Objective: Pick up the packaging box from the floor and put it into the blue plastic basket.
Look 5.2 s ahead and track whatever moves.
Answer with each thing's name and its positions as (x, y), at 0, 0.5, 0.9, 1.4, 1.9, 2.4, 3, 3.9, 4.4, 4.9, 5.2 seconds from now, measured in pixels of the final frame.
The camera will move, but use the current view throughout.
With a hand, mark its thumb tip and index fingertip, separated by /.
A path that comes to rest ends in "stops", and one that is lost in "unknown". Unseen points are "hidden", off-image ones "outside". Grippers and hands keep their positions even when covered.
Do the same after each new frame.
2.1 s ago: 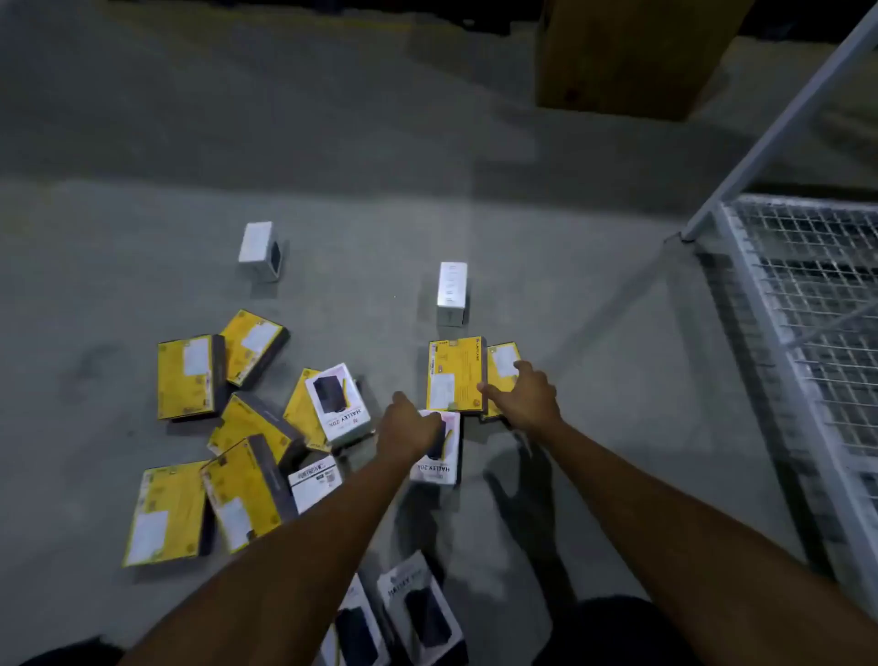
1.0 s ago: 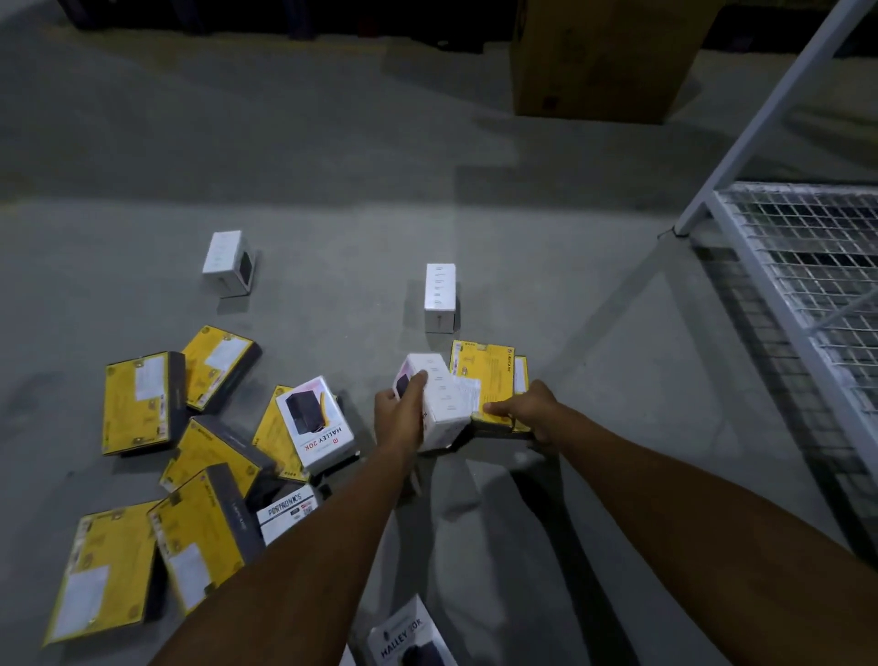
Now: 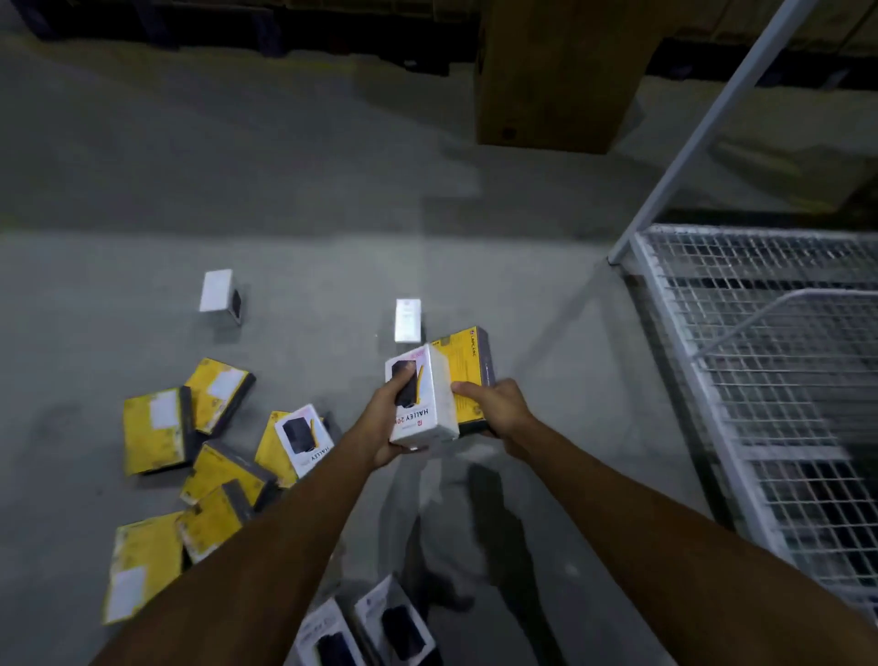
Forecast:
white Halley power bank box: (421, 397) (447, 181) hidden hidden hidden hidden hidden hidden hidden hidden hidden
yellow Lapcare box: (486, 371) (778, 70) hidden hidden hidden hidden hidden hidden hidden hidden hidden

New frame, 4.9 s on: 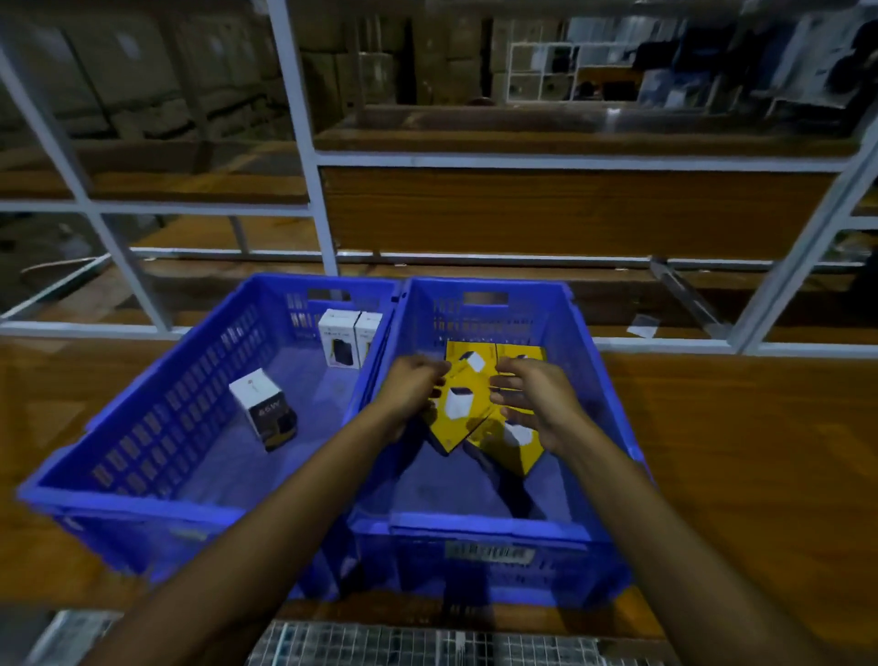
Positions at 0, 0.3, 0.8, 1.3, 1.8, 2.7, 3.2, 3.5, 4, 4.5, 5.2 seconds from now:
left hand: (447, 367)/(446, 378) (387, 381)/(398, 390) outside unknown
right hand: (501, 359)/(494, 370) (417, 383)/(408, 396) outside unknown

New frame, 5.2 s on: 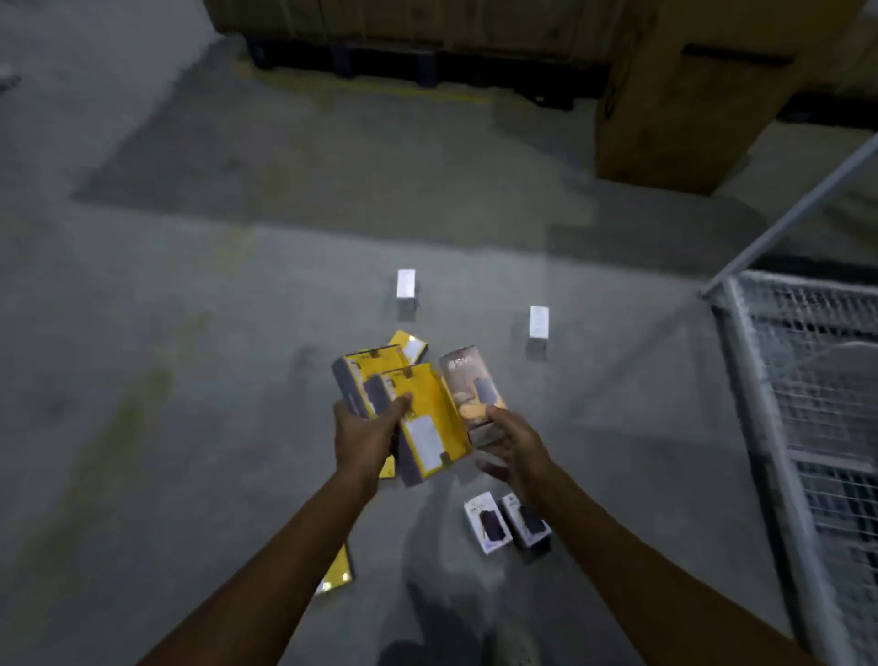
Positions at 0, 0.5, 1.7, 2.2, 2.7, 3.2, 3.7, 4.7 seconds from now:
yellow Lapcare box: (420, 422) (522, 386) hidden hidden hidden hidden hidden hidden
yellow Lapcare box: (368, 378) (428, 310) hidden hidden hidden hidden hidden hidden
white Halley power bank box: (473, 391) (638, 328) hidden hidden hidden hidden hidden hidden
left hand: (405, 394)/(375, 402) (359, 290)/(418, 343) unknown
right hand: (480, 410)/(473, 418) (605, 470)/(631, 407) unknown

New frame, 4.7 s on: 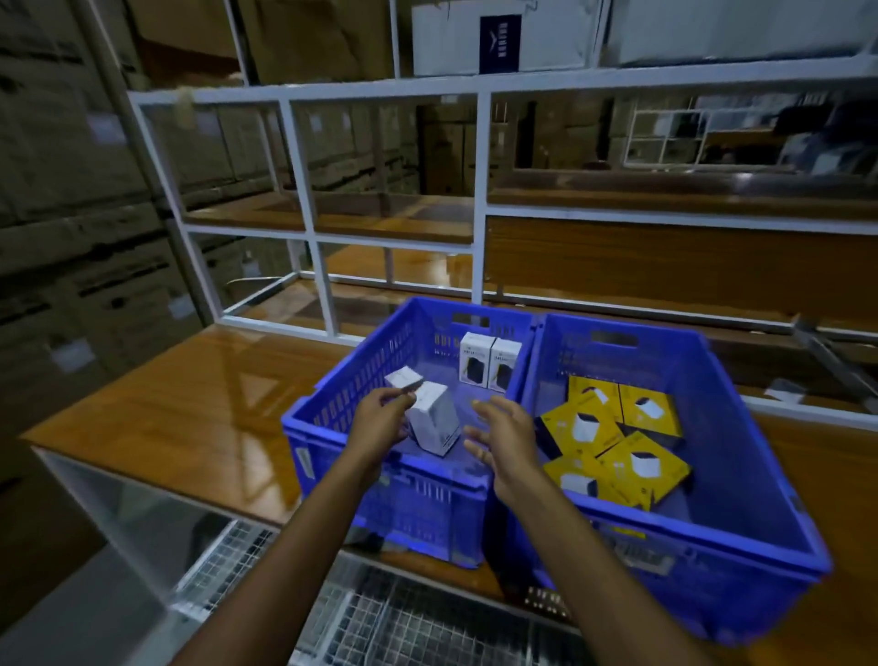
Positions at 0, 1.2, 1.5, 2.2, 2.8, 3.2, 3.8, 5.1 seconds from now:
left hand: (411, 392)/(411, 395) (353, 517)/(366, 522) outside unknown
right hand: (474, 405)/(491, 397) (416, 496)/(408, 502) (356, 648)/(349, 660) unknown

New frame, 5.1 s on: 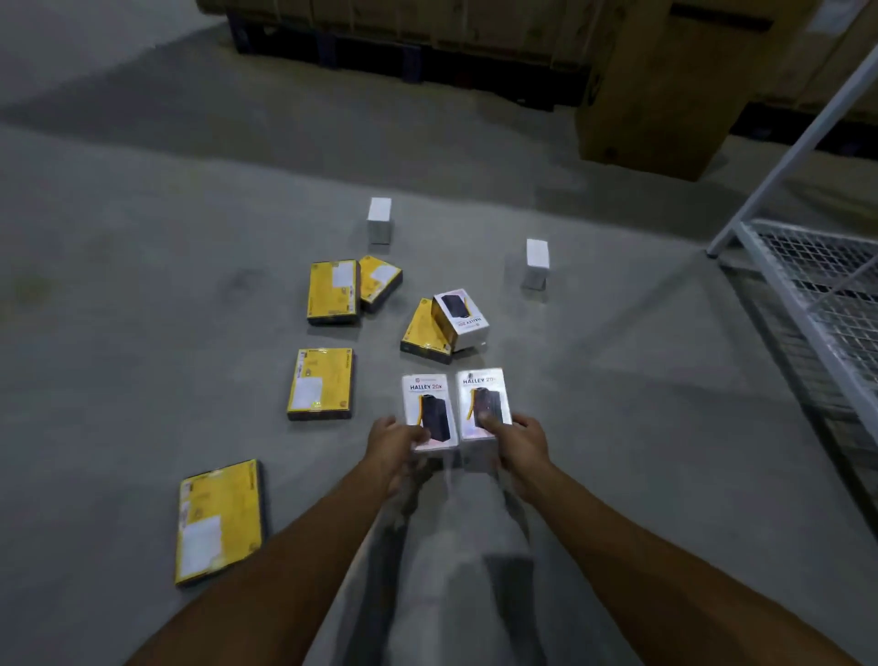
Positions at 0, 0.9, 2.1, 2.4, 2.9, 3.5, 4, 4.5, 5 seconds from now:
white Halley power bank box: (429, 412) (311, 416) (263, 450) (295, 478) hidden hidden hidden hidden hidden
white Halley power bank box: (483, 404) (361, 380) (316, 416) (288, 430) (257, 459) (286, 446) (324, 378) outside hidden
yellow Lapcare box: (219, 520) (219, 520) (219, 520) (219, 520) (239, 523) (245, 496) (261, 428) hidden hidden
left hand: (430, 441)/(417, 427) (298, 423)/(306, 428) (275, 479)/(273, 466) (274, 479)/(283, 468) (201, 502)/(202, 514) (225, 434)/(272, 450) (246, 376)/(278, 401) unknown
right hand: (471, 420)/(486, 422) (353, 383)/(342, 407) (319, 415)/(318, 427) (294, 427)/(294, 436) (250, 468)/(260, 455) (267, 453)/(277, 459) (312, 382)/(304, 392) outside unknown

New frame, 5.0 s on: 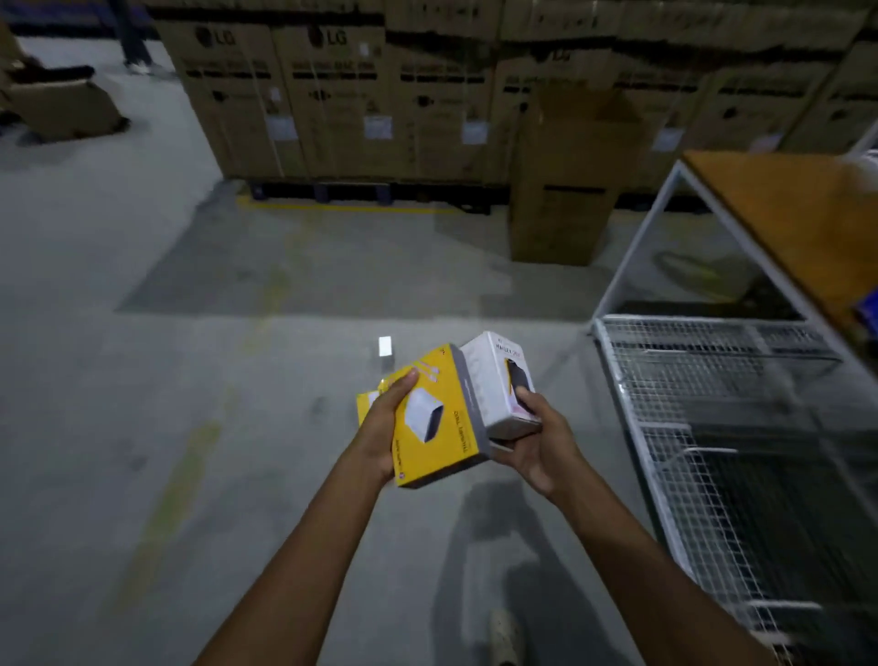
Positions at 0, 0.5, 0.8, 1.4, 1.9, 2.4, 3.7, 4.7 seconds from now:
white Halley power bank box: hidden hidden (835, 362) outside outside outside hidden hidden
white Halley power bank box: (501, 384) (671, 380) (848, 394) outside outside outside outside outside
yellow Lapcare box: (432, 417) (598, 394) (760, 381) outside outside outside outside outside
left hand: (422, 373)/(445, 376) (592, 347)/(607, 362) (754, 333)/(787, 360) outside outside outside outside outside
right hand: (512, 395)/(495, 391) (713, 402)/(653, 398) outside/(840, 391) outside outside outside outside outside

